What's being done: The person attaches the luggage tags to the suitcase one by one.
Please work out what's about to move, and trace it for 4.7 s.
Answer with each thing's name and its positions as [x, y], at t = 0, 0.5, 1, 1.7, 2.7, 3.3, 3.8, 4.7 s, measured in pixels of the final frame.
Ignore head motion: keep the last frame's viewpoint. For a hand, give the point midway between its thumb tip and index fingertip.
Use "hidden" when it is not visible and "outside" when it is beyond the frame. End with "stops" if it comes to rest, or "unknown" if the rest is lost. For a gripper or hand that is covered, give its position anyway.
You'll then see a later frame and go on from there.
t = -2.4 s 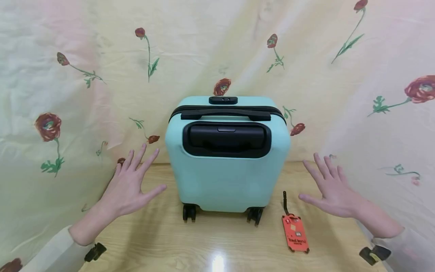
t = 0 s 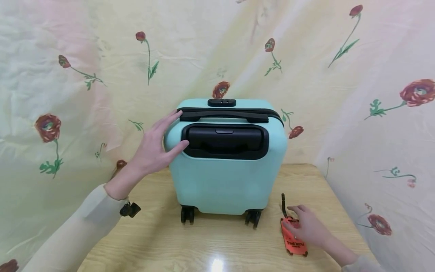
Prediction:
orange luggage tag: [293, 236] [290, 235] [288, 228] [320, 177] [291, 128] [268, 120] [259, 119] [249, 137]
left hand: [192, 126] [198, 137] [197, 139] [196, 141] [202, 109] [223, 103] [223, 107] [212, 110]
right hand: [291, 216] [289, 224] [291, 225] [319, 175] [281, 129] [256, 119] [245, 116] [243, 138]

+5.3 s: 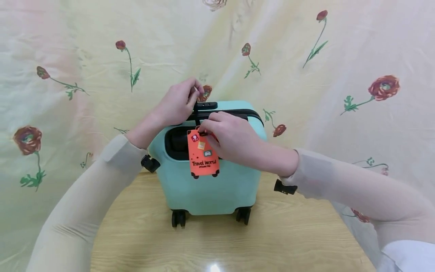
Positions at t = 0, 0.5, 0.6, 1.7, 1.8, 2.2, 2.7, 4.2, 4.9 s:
orange luggage tag: [203, 153] [199, 138] [199, 137] [202, 138] [202, 138] [207, 137] stops
left hand: [208, 93] [206, 101] [205, 103] [205, 112] [205, 112] [206, 110] [210, 107] [207, 110] [207, 111]
right hand: [209, 134] [209, 112] [208, 111] [211, 106] [210, 106] [206, 112] [209, 108] stops

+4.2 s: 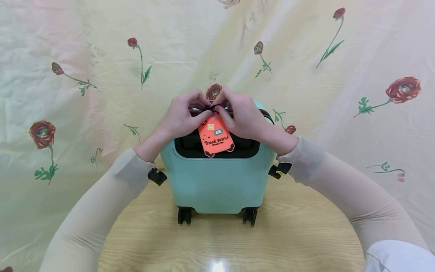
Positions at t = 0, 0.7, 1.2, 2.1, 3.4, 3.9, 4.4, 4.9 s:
orange luggage tag: [215, 134] [215, 134] [213, 133] [210, 134] [207, 136] stops
right hand: [222, 107] [221, 107] [221, 104] [219, 101] [220, 97] [217, 105] [216, 108] [215, 109]

